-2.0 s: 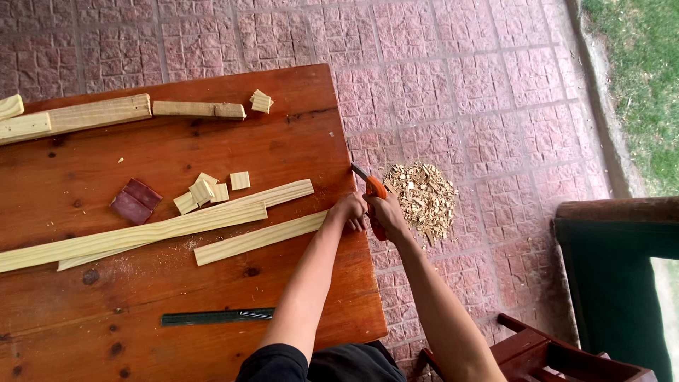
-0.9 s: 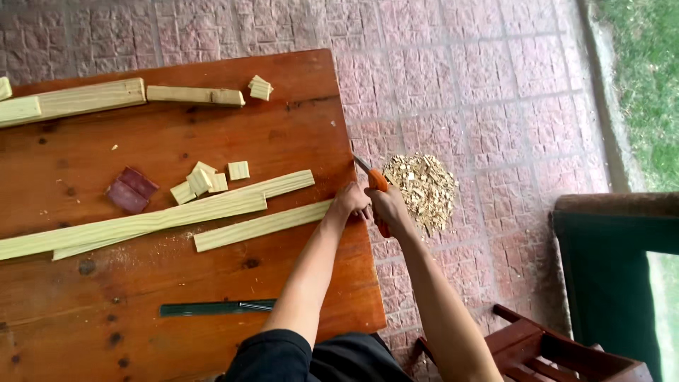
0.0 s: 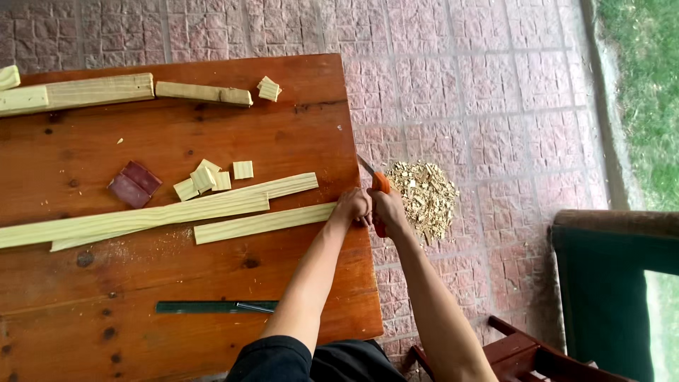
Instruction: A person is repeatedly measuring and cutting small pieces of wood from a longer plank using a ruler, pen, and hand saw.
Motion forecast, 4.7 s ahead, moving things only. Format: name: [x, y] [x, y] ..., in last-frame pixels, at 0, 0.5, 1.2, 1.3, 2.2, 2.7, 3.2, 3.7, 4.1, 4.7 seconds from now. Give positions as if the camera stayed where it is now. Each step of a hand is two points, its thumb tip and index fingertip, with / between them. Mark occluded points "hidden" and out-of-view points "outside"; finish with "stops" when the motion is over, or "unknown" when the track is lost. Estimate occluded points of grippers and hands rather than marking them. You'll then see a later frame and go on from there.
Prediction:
hacksaw with orange handle: [378, 183] [379, 184] [374, 186] [377, 187] [399, 212] [370, 210] [332, 162] [323, 148] stops
short pale wooden plank: [280, 220] [280, 218] [277, 218] [278, 215] [274, 235] stops
small square wood piece: hidden hidden hidden hidden [372, 214] [332, 228] [278, 228] [250, 210] [232, 177] [228, 175]
left hand: [376, 207]/[373, 220] [370, 194]/[369, 198] [373, 202]/[367, 209] [370, 198]/[369, 201] [371, 205]/[371, 209] [333, 227]/[332, 233] [278, 229]/[282, 234] [251, 216]/[254, 218] [232, 185]/[230, 185] [230, 254]/[234, 247]
right hand: [371, 189]/[374, 200] [372, 193]/[369, 191] [369, 202]/[372, 212] [371, 202]/[376, 213] [408, 239]/[410, 251] [377, 270]/[384, 272] [344, 228]/[341, 218] [306, 219]/[318, 200] [309, 217]/[321, 198] [260, 299]/[268, 277]

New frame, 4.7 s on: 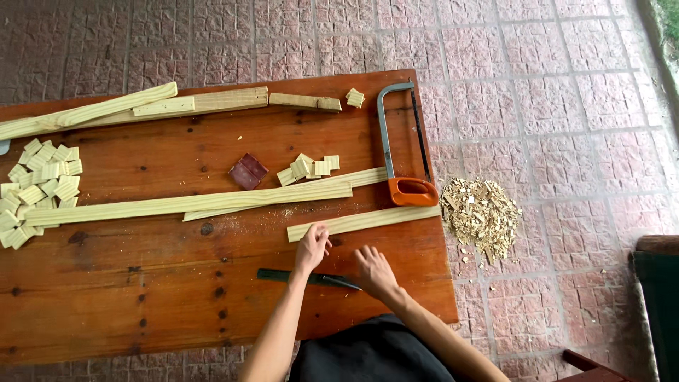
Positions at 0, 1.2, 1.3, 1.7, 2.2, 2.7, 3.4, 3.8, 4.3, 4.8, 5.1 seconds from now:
short pale wooden plank: [364, 222] [330, 239] [330, 239] [330, 239] [330, 239] [330, 239] [318, 244] stops
dark green ruler: [311, 278] [359, 272] [367, 272] [409, 265] [418, 252] [423, 251] [430, 245] stops
black pen: [342, 282] [396, 274] [406, 272] [419, 252] [408, 245] [396, 246] [412, 250] [417, 246] [417, 246] [416, 246] [418, 227]
left hand: [325, 231]/[326, 228] [319, 266]/[318, 263] [325, 269]/[325, 263] [361, 262]/[361, 259] [364, 245]/[364, 243] [366, 238]/[367, 239] [384, 247]/[372, 243] [382, 249]/[370, 244] stops
right hand: [347, 276]/[354, 257] [400, 278]/[401, 268] [409, 276]/[410, 267] [417, 262]/[420, 257] [407, 249]/[411, 243] [403, 253]/[402, 242] [404, 253]/[402, 240] [406, 252]/[406, 239] [407, 251]/[408, 240] [407, 252]/[408, 240] [407, 225]/[401, 235]

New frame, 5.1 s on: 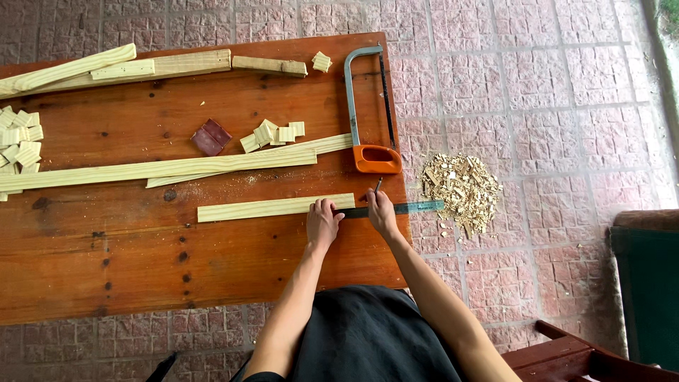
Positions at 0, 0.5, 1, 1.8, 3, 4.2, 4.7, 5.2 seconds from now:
dark green ruler: [389, 209] [389, 208] [389, 209] [389, 208] [348, 203] [332, 217] stops
black pen: [377, 189] [358, 199] [357, 201] [357, 201] [361, 203] [353, 197] [364, 195] [353, 198]
left hand: [343, 215]/[332, 209] [343, 214]/[332, 208] [343, 215]/[332, 208] [343, 215]/[333, 207] [335, 200]/[316, 184] [338, 214]/[336, 190] stops
right hand: [368, 188]/[363, 199] [348, 201]/[352, 198] [348, 205]/[351, 201] [348, 205]/[351, 202] [352, 209]/[362, 208] [347, 198]/[349, 193] [355, 193]/[357, 188] [346, 197]/[348, 193]

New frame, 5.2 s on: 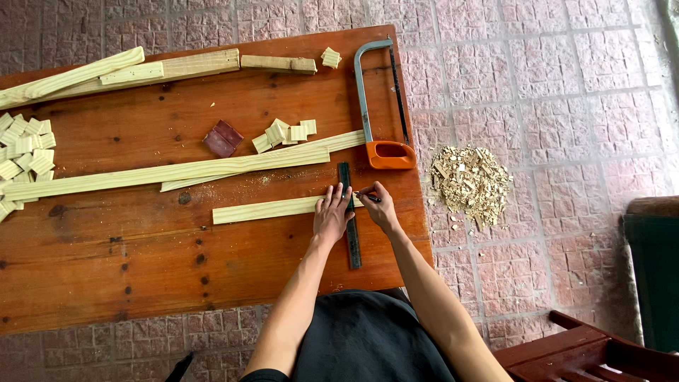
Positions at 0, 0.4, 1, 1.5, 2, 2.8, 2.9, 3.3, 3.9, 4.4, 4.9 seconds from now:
hacksaw with orange handle: [383, 106] [383, 106] [383, 106] [383, 106] [383, 106] [383, 106] [383, 106] [383, 106] [381, 107] [437, 129] [445, 151]
short pale wooden plank: [291, 207] [291, 207] [291, 207] [291, 207] [291, 207] [291, 207] [291, 207] [291, 207] [294, 208] [341, 198] [361, 190]
dark green ruler: [349, 215] [349, 216] [349, 215] [348, 216] [350, 216] [349, 214] [345, 218] [314, 254] stops
black pen: [369, 196] [368, 197] [378, 215] [368, 199] [366, 201] [385, 215] [379, 215] [332, 240] [339, 249] stops
left hand: [354, 213]/[351, 188] [354, 214]/[351, 188] [354, 212]/[350, 188] [353, 213]/[351, 189] [354, 213]/[352, 189] [355, 211]/[349, 186] [350, 216]/[338, 192] [317, 252]/[297, 234] [331, 218]/[338, 198] [373, 207]/[385, 193] [407, 190]/[409, 173]
right hand: [362, 196]/[363, 192] [361, 196]/[362, 192] [362, 220]/[367, 222] [361, 200]/[361, 196] [359, 201]/[360, 196] [369, 215]/[367, 210] [372, 216]/[371, 213] [336, 248]/[341, 238] [387, 174]/[386, 159] [431, 167]/[436, 170] [445, 192]/[443, 196]

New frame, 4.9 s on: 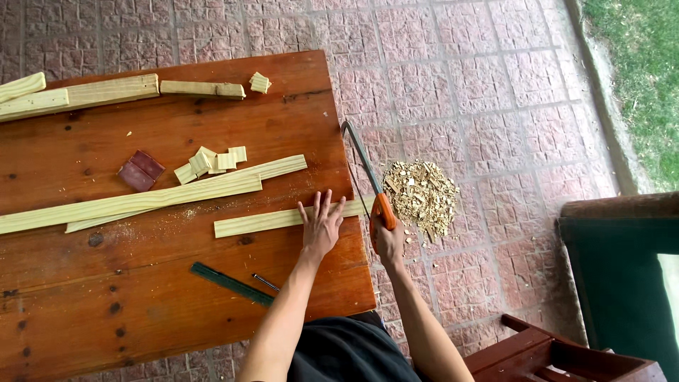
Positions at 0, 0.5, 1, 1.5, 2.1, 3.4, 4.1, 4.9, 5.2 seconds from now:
hacksaw with orange handle: [367, 178] [363, 178] [366, 179] [366, 188] [369, 195] [367, 183] [367, 175] [368, 191] [362, 174]
right hand: [375, 218]/[373, 221] [372, 219]/[372, 224] [375, 220]/[375, 225] [370, 231]/[370, 239] [373, 242]/[374, 253] [379, 211]/[377, 217] [376, 201]/[379, 207] [376, 222]/[377, 233] [368, 198]/[368, 207]

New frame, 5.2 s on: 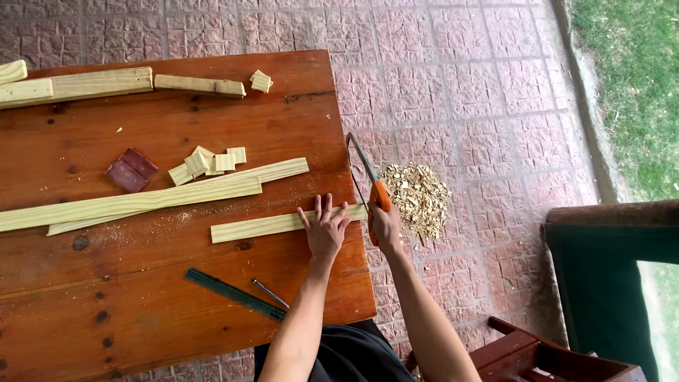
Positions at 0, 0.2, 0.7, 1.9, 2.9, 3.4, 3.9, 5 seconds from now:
hacksaw with orange handle: [370, 183] [372, 183] [380, 204] [383, 199] [379, 186] [370, 186] [371, 185] [375, 200]
right hand: [372, 205]/[372, 215] [376, 205]/[378, 213] [382, 231]/[387, 242] [384, 214]/[388, 225] [381, 196]/[386, 203] [368, 203]/[372, 209] [371, 197]/[374, 210] [379, 223]/[381, 235]

